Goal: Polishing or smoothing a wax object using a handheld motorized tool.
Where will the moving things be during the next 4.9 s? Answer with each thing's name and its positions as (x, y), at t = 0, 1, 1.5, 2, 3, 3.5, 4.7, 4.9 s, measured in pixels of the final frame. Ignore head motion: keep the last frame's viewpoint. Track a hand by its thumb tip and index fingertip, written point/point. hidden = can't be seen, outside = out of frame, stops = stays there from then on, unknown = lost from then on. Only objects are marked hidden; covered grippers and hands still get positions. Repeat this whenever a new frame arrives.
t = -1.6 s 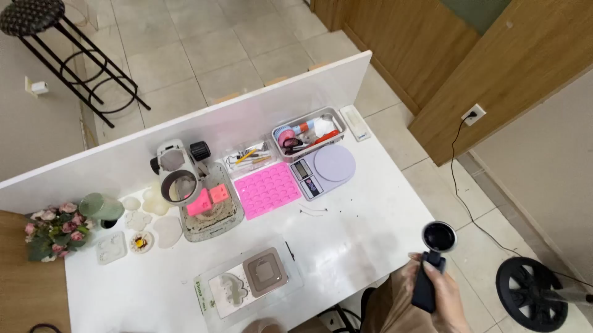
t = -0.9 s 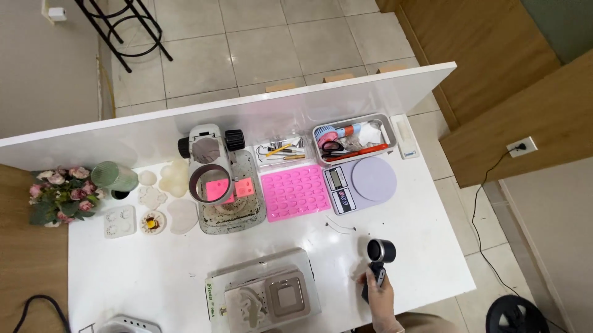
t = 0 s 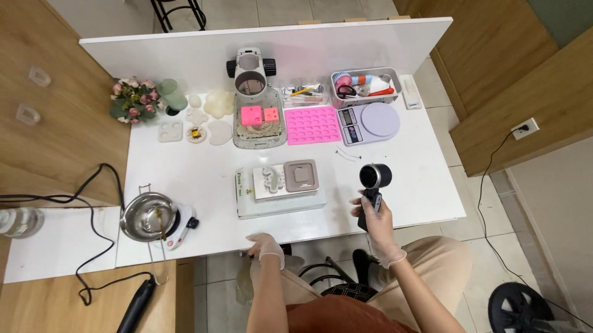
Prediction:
black handheld mini fan: (372, 191) (366, 201) (393, 233) (385, 225) (350, 206) (327, 208) stops
left hand: (275, 264)/(266, 254) (284, 297)/(278, 290) (264, 271)/(279, 268) (298, 289)/(286, 275) (299, 251)/(272, 241) (317, 233)/(287, 215) (316, 235)/(294, 216) (316, 235)/(294, 217)
right hand: (362, 197)/(357, 192) (358, 210)/(340, 204) (389, 241)/(368, 229) (402, 224)/(366, 222) (355, 219)/(358, 200) (337, 226)/(337, 204) stops

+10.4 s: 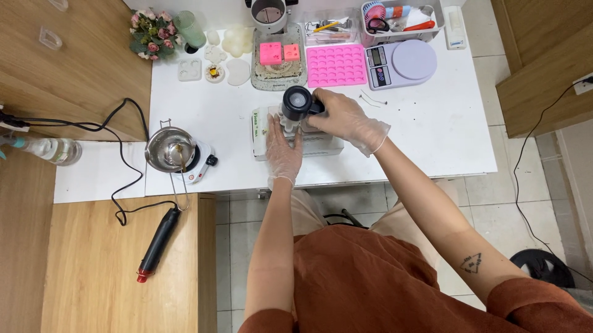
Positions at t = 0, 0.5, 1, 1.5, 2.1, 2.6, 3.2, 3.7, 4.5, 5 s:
black handheld mini fan: (301, 104) (305, 99) (303, 103) (304, 104) (303, 101) (311, 110) (300, 126) (304, 114) stops
right hand: (310, 117)/(314, 96) (310, 117)/(317, 96) (310, 119)/(315, 100) (311, 119)/(315, 102) (312, 119)/(316, 100) (312, 136)/(312, 111) (317, 153)/(310, 119) (310, 146)/(314, 120) (306, 140)/(316, 129) (308, 140)/(318, 128)

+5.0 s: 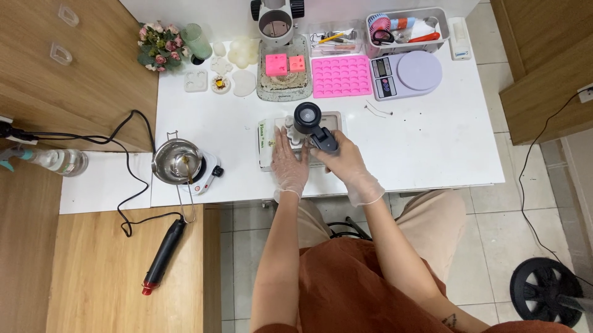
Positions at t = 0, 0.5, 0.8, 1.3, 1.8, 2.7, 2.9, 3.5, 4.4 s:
black handheld mini fan: (314, 127) (315, 127) (314, 130) (312, 129) (312, 130) (311, 134) (314, 132) (308, 137) (307, 141)
right hand: (315, 151)/(324, 139) (314, 156)/(324, 140) (312, 153)/(321, 141) (311, 156)/(321, 140) (311, 157)/(321, 141) (310, 156)/(319, 141) (313, 157)/(323, 146) (310, 164)/(319, 147) (309, 163)/(320, 147)

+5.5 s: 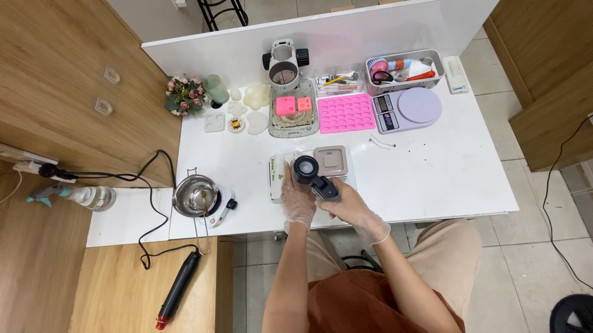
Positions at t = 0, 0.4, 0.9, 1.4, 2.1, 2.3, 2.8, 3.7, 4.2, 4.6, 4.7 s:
black handheld mini fan: (313, 177) (314, 175) (322, 167) (325, 167) (340, 160) (341, 159) (310, 156) (300, 172) (303, 168) (305, 165) (309, 157)
left hand: (311, 193)/(293, 164) (309, 183)/(285, 159) (309, 176)/(283, 154) (305, 177)/(285, 158) (305, 177)/(290, 158) (305, 177)/(289, 159) (310, 173)/(286, 161) (302, 176)/(278, 163) (307, 175)/(278, 161) stops
right hand: (315, 204)/(320, 187) (320, 199)/(325, 180) (320, 191)/(326, 177) (323, 191)/(333, 173) (334, 179)/(338, 171) (335, 180)/(340, 172) (314, 181)/(323, 164) (304, 194)/(312, 180) (307, 196)/(315, 182) (307, 184)/(315, 171) (307, 185)/(315, 171)

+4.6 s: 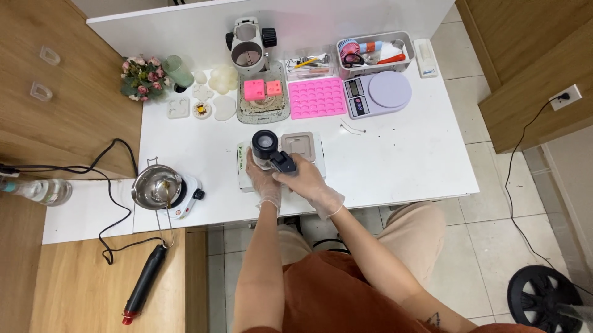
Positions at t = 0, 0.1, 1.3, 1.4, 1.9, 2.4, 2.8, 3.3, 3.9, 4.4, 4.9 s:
black handheld mini fan: (272, 153) (277, 144) (291, 140) (289, 139) (302, 142) (335, 137) (328, 140) (316, 134) (304, 126) stops
left hand: (280, 164)/(247, 148) (280, 164)/(248, 148) (276, 160)/(254, 148) (277, 162)/(256, 150) (278, 160)/(256, 152) (273, 171)/(246, 165) (292, 177)/(287, 172) (280, 169)/(284, 170) stops
right hand: (275, 173)/(284, 159) (275, 174)/(284, 159) (285, 156)/(293, 150) (283, 158)/(291, 153) (293, 162)/(300, 156) (328, 154)/(334, 148) (319, 156)/(327, 154) (309, 157)/(323, 151) (300, 145)/(312, 140) (296, 149)/(306, 145) (298, 143)/(307, 146)

